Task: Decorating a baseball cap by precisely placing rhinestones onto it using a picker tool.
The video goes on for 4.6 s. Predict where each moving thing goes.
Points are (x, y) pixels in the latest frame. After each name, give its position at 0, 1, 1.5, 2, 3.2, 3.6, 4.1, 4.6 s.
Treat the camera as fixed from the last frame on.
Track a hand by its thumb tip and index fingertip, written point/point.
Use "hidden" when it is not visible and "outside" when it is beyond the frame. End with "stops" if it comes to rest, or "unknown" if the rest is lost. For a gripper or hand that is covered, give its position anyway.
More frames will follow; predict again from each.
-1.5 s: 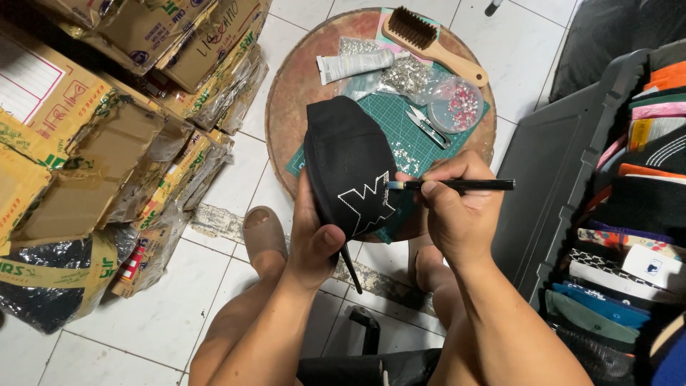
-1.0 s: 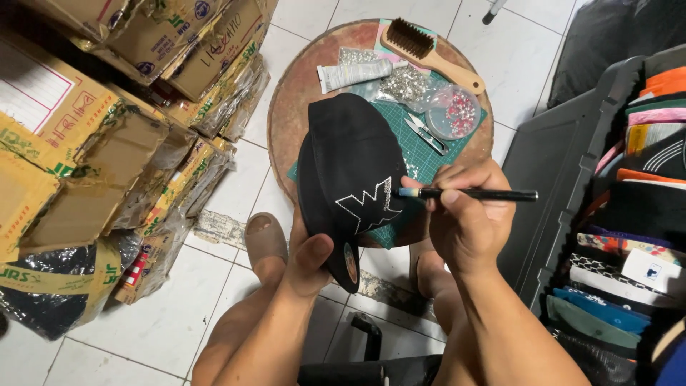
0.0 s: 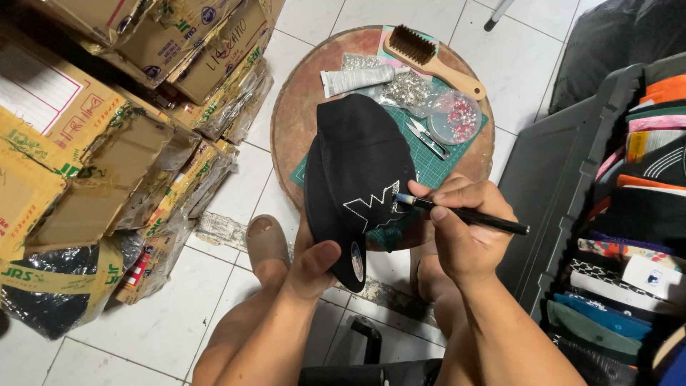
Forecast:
black baseball cap: (358, 176) (358, 175) (296, 152) (290, 144) (298, 148) (299, 148) (301, 152) (337, 166)
black rhinestone picker pen with blue tip: (462, 213) (493, 204) (503, 162) (466, 157) (443, 163) (441, 163) (464, 153) (479, 167)
left hand: (342, 242)/(340, 178) (332, 247)/(341, 176) (270, 225)/(285, 163) (262, 218)/(281, 169) (271, 230)/(276, 150) (274, 231)/(276, 148) (274, 228)/(284, 146) (320, 229)/(317, 141)
right hand: (429, 208)/(435, 206) (476, 200)/(478, 192) (483, 159)/(483, 154) (448, 158)/(447, 155) (420, 164)/(419, 161) (420, 164)/(419, 159) (448, 153)/(448, 153) (478, 165)/(471, 165)

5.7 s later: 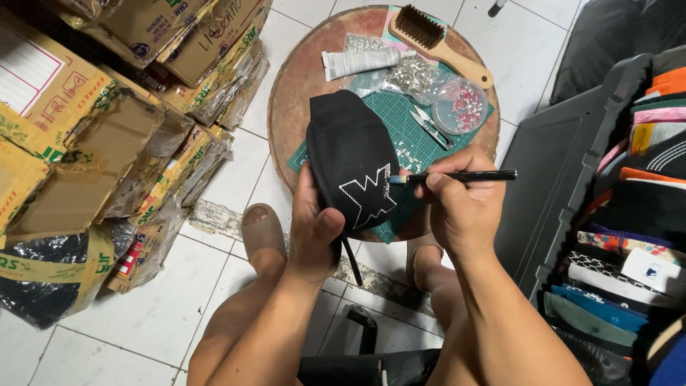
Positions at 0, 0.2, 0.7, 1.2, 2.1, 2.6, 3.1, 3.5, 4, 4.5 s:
black baseball cap: (350, 166) (351, 166) (351, 166) (351, 166) (351, 165) (351, 165) (320, 153) (315, 155) (311, 144) (293, 142)
black rhinestone picker pen with blue tip: (453, 177) (454, 177) (451, 180) (459, 187) (455, 194) (453, 196) (545, 150) (582, 157) (569, 159) (515, 153)
left hand: (334, 216)/(338, 144) (334, 218)/(340, 144) (336, 217)/(339, 142) (332, 221)/(331, 144) (327, 221)/(329, 142) (328, 220)/(329, 141) (281, 219)/(295, 143) (255, 207)/(283, 201) (254, 211)/(288, 196) (244, 203)/(288, 146)
right hand: (430, 176)/(433, 173) (429, 176)/(434, 173) (427, 178)/(432, 177) (432, 182)/(439, 179) (425, 191)/(431, 189) (419, 191)/(428, 190) (565, 157)/(567, 156) (575, 151)/(585, 142) (561, 148)/(564, 141) (495, 150)/(499, 144)

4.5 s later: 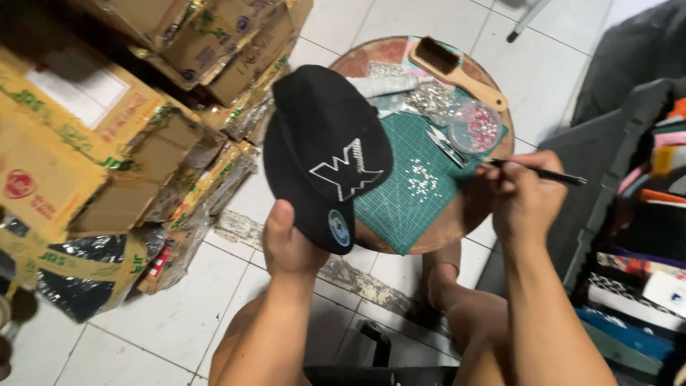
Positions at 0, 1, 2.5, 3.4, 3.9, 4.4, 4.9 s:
black baseball cap: (325, 152) (338, 154) (344, 156) (375, 178) stops
black rhinestone picker pen with blue tip: (534, 172) (480, 170) (475, 172) (497, 188) (485, 197) (481, 200) (477, 204)
left hand: (280, 204)/(319, 156) (284, 212)/(315, 157) (298, 220)/(325, 154) (343, 220)/(353, 154) (355, 222)/(354, 159) (357, 221)/(352, 160) (360, 218)/(350, 158)
right hand: (514, 168)/(518, 162) (464, 170)/(463, 166) (456, 172)/(454, 168) (494, 189)/(488, 184) (464, 196)/(467, 193) (456, 196)/(462, 194) (450, 198)/(456, 195)

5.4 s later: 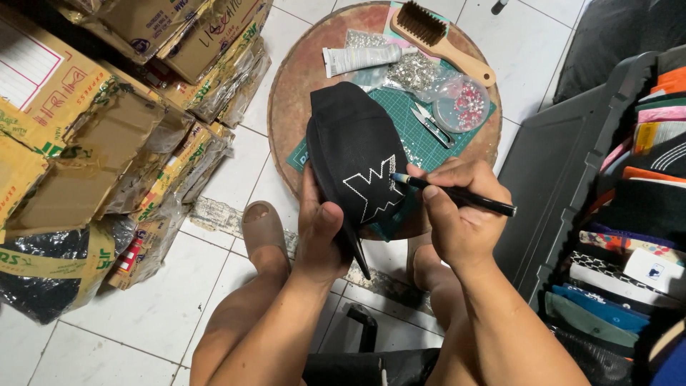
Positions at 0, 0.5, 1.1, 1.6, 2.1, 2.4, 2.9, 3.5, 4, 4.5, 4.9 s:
black baseball cap: (355, 163) (351, 158) (350, 158) (352, 158) (351, 158) (352, 157) (341, 161) (339, 164) (327, 160) (303, 146) (303, 142)
black rhinestone picker pen with blue tip: (454, 194) (463, 225) (442, 234) (443, 234) (442, 232) (457, 229) (490, 172) (478, 166) (476, 154) (474, 150) (483, 144)
left hand: (336, 207)/(325, 138) (326, 232)/(328, 147) (339, 247)/(313, 136) (342, 248)/(314, 140) (343, 244)/(312, 137) (340, 249)/(314, 135) (317, 239)/(327, 154) (305, 230)/(322, 157) (293, 225)/(309, 157) (271, 212)/(281, 147) (274, 212)/(286, 156)
right hand: (425, 184)/(432, 181) (431, 215)/(439, 208) (408, 213)/(414, 213) (411, 212)/(416, 212) (410, 210)/(415, 212) (429, 218)/(430, 210) (509, 166)/(491, 162) (495, 152)/(480, 165) (488, 142)/(466, 155) (477, 138)/(449, 145) (485, 133)/(477, 137)

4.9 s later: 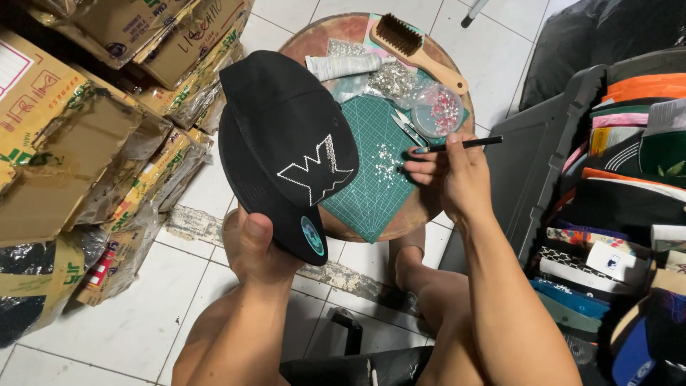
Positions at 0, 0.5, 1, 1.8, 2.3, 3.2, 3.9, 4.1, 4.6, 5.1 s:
black rhinestone picker pen with blue tip: (458, 145) (473, 135) (485, 141) (482, 146) (484, 145) (439, 151) (426, 156) (424, 156) (423, 157) (454, 144)
left hand: (258, 215)/(269, 161) (253, 204)/(266, 181) (245, 218)/(266, 182) (241, 213)/(262, 148) (244, 204)/(274, 208) (212, 203)/(246, 148) (226, 206)/(260, 154) (228, 206)/(261, 155) (237, 213)/(264, 161) (259, 216)/(268, 147)
right hand: (459, 135)/(452, 138) (471, 126)/(467, 135) (483, 126)/(477, 130) (467, 139)/(477, 130) (467, 142)/(473, 133) (422, 151)/(423, 147) (408, 159)/(408, 154) (408, 159)/(408, 153) (408, 158)/(407, 153) (451, 141)/(448, 139)

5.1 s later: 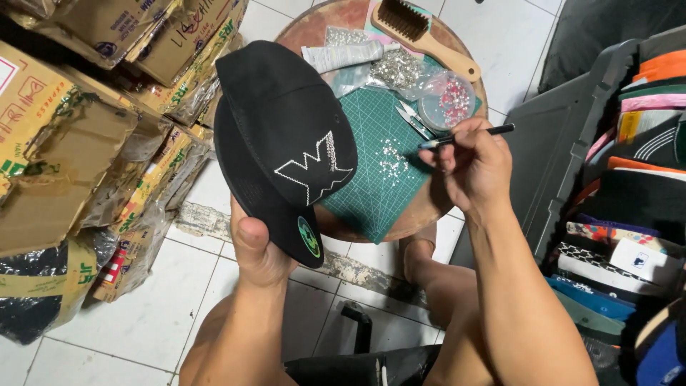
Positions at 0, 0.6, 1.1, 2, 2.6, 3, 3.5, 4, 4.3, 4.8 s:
black baseball cap: (282, 144) (287, 149) (283, 146) (284, 146) (290, 153) (295, 163) (308, 169) stops
black rhinestone picker pen with blue tip: (467, 136) (467, 139) (439, 145) (434, 148) (468, 142) (460, 155) (429, 165) (418, 169) (423, 166) (436, 165)
left hand: (250, 220)/(262, 143) (250, 227)/(262, 135) (239, 223)/(254, 132) (241, 225)/(254, 131) (251, 226)/(261, 126) (267, 222)/(266, 127) (297, 208)/(291, 145) (299, 205)/(291, 148) (299, 202)/(290, 147) (282, 200)/(291, 136)
right hand: (465, 133)/(461, 130) (459, 138)/(457, 132) (423, 149)/(422, 144) (421, 152)/(418, 148) (468, 137)/(463, 139) (466, 150)/(454, 147) (421, 164)/(418, 159) (399, 166)/(402, 164) (409, 162)/(409, 161) (425, 164)/(422, 161)

